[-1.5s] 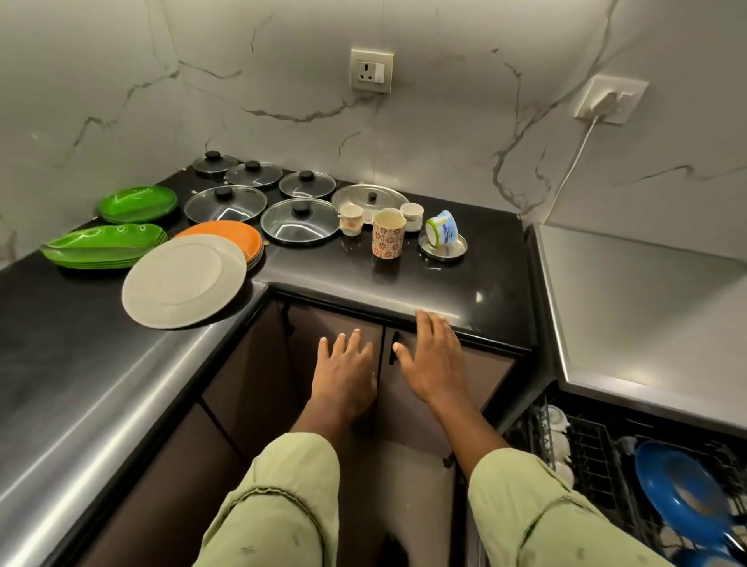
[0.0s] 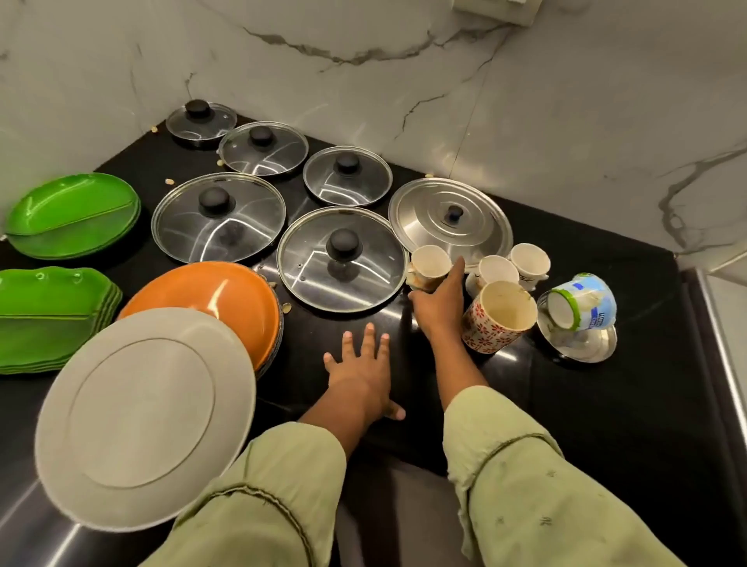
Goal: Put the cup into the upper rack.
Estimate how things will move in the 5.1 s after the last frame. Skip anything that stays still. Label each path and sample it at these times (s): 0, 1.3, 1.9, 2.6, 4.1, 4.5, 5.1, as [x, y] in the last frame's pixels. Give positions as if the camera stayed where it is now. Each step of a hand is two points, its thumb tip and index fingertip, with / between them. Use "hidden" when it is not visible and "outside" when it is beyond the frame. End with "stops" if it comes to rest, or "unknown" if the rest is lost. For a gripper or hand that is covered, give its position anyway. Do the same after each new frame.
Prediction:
small white cup with orange pattern: [428, 268] [439, 339] [573, 554] outside outside outside outside
left hand: [399, 413]/[383, 330] [397, 410]/[382, 329] [466, 542]/[458, 472] outside outside outside outside
right hand: [410, 296]/[460, 256] [404, 344]/[455, 317] [516, 535]/[559, 483] outside outside outside outside

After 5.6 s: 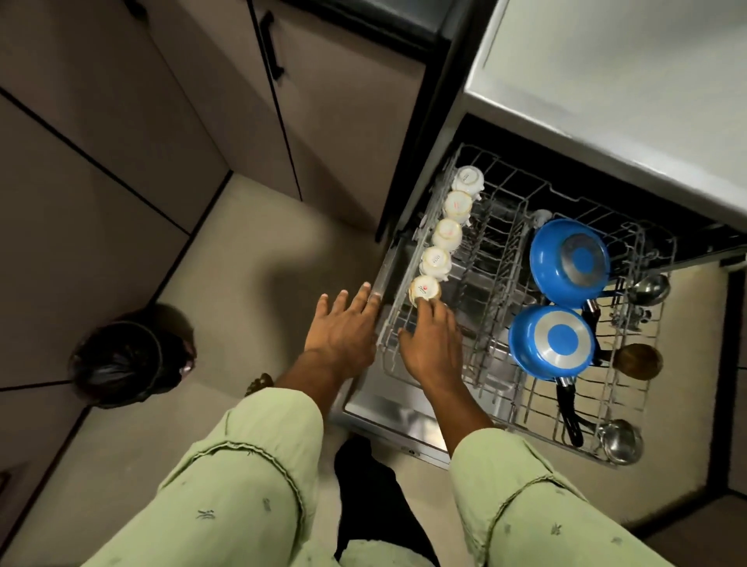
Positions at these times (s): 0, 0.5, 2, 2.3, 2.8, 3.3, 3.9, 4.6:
tall mug with red flowers: outside outside outside outside outside outside outside [303, 169]
left hand: [376, 332]/[378, 285] [187, 127]/[197, 65] outside outside outside outside outside [222, 220]/[232, 149]
right hand: [401, 327]/[421, 294] [233, 152]/[263, 93] outside outside outside outside outside [253, 194]/[347, 163]

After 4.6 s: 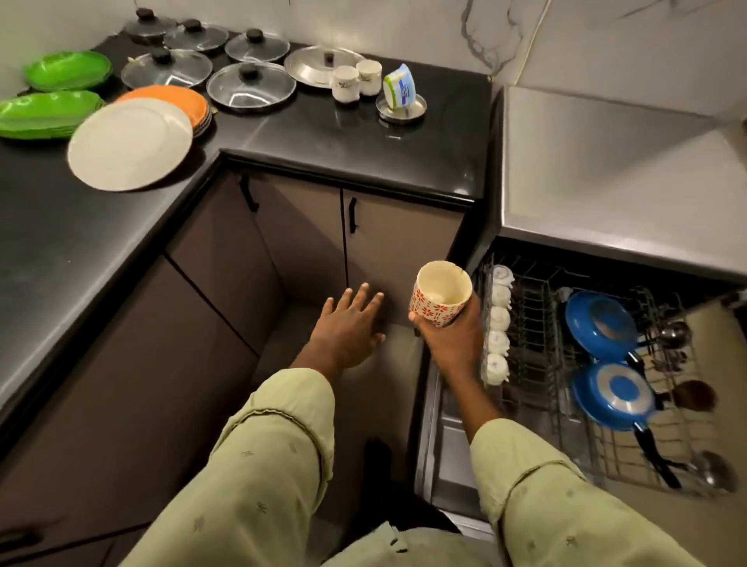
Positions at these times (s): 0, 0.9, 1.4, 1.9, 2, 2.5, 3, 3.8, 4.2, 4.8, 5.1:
tall mug with red flowers: [440, 293] [532, 411] [512, 412] [496, 404] [496, 404] [498, 402] [508, 404] [513, 406] [513, 406] hidden hidden
left hand: [383, 334]/[380, 288] [497, 453]/[493, 414] [491, 447]/[489, 404] [489, 446]/[489, 403] [489, 446]/[489, 403] [491, 448]/[486, 404] [497, 448]/[488, 404] [494, 421]/[471, 380] [413, 342]/[403, 297] [338, 241]/[328, 191] [350, 199]/[345, 157]
right hand: [409, 314]/[460, 285] [527, 437]/[543, 394] [506, 427]/[516, 380] [490, 423]/[494, 383] [493, 424]/[493, 383] [492, 421]/[497, 378] [509, 429]/[517, 372] [494, 403]/[509, 369] [413, 330]/[435, 292] [358, 223]/[392, 188] [366, 187]/[395, 159]

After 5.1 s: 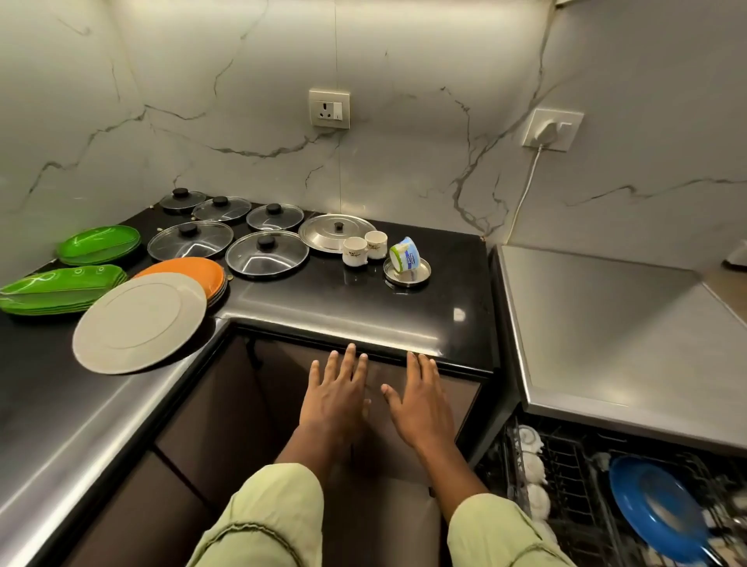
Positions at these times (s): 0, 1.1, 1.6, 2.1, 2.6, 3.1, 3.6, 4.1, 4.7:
small white cup with black lettering: [355, 251] [355, 251] [355, 251] [351, 250] [357, 259] [378, 279] [399, 337] [425, 464] outside
left hand: [369, 393]/[362, 346] [331, 307]/[333, 269] [327, 311]/[338, 273] [327, 311]/[338, 274] [327, 309]/[337, 272] [350, 313]/[346, 284] [362, 379]/[353, 339] [381, 528]/[371, 462] outside
right hand: [386, 380]/[414, 347] [351, 273]/[372, 256] [341, 263]/[365, 250] [337, 255]/[364, 244] [341, 263]/[367, 253] [359, 286]/[388, 271] [379, 352]/[410, 329] [399, 494]/[440, 452] outside

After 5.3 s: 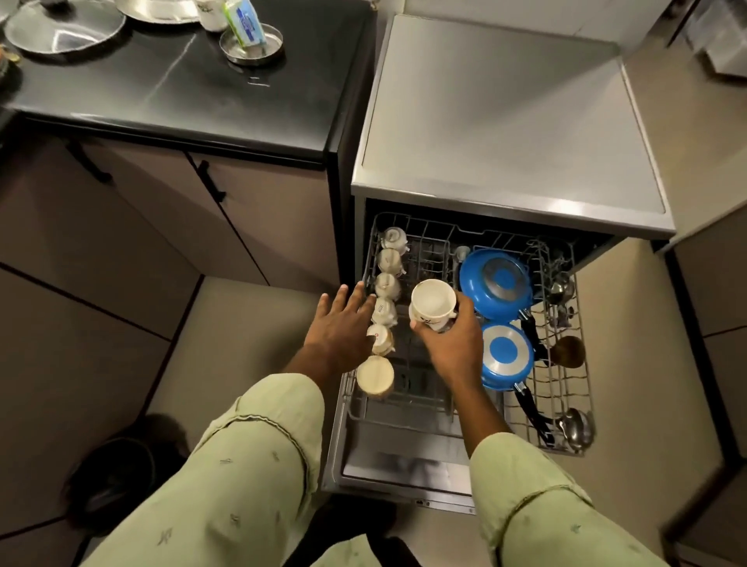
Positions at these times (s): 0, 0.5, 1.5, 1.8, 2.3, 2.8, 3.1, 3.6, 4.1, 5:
small white cup with black lettering: [433, 304] [440, 272] [430, 250] [434, 244] [432, 250] [433, 257] stops
left hand: [376, 333]/[374, 287] [385, 279]/[386, 248] [367, 300]/[382, 254] [368, 299]/[382, 255] [368, 301]/[382, 256] [370, 292]/[385, 253] [385, 296]/[386, 259] [389, 313]/[389, 268] [291, 281]/[280, 228] [72, 160]/[58, 101]
right hand: [411, 322]/[447, 293] [425, 284]/[450, 267] [423, 255]/[444, 242] [426, 247]/[451, 232] [420, 258]/[443, 241] [417, 283]/[436, 266] [418, 298]/[437, 278] [418, 311]/[442, 287] [314, 262]/[343, 224] [107, 121]/[133, 74]

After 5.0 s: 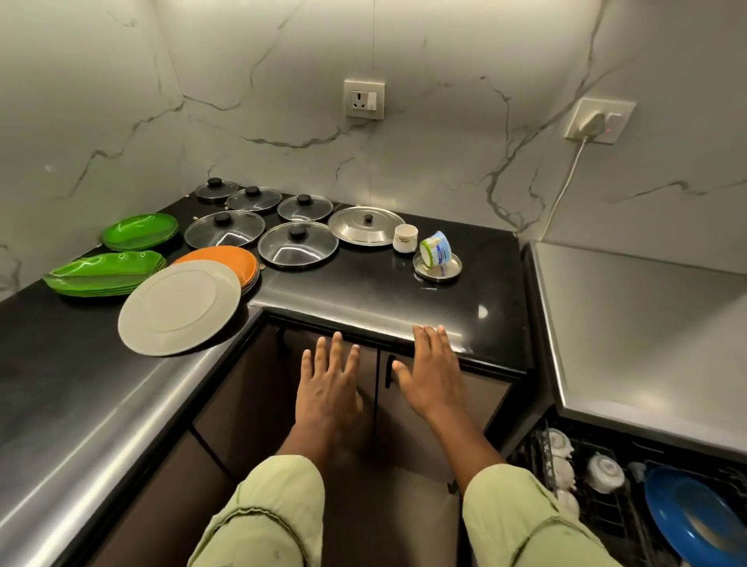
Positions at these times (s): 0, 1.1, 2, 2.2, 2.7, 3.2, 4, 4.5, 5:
small white cup with black lettering: [405, 238] [405, 238] [403, 236] [404, 237] [393, 244] [402, 265] [446, 368] [546, 529] outside
left hand: [356, 385]/[355, 336] [362, 296]/[368, 260] [360, 297]/[369, 260] [360, 297]/[369, 260] [359, 296]/[370, 259] [376, 294]/[376, 266] [405, 404]/[402, 355] [471, 565]/[465, 489] outside
right hand: [395, 356]/[419, 320] [398, 255]/[416, 239] [389, 242]/[416, 237] [388, 241]/[415, 236] [377, 247]/[405, 242] [385, 272]/[414, 259] [421, 387]/[455, 359] [518, 563]/[558, 515] outside

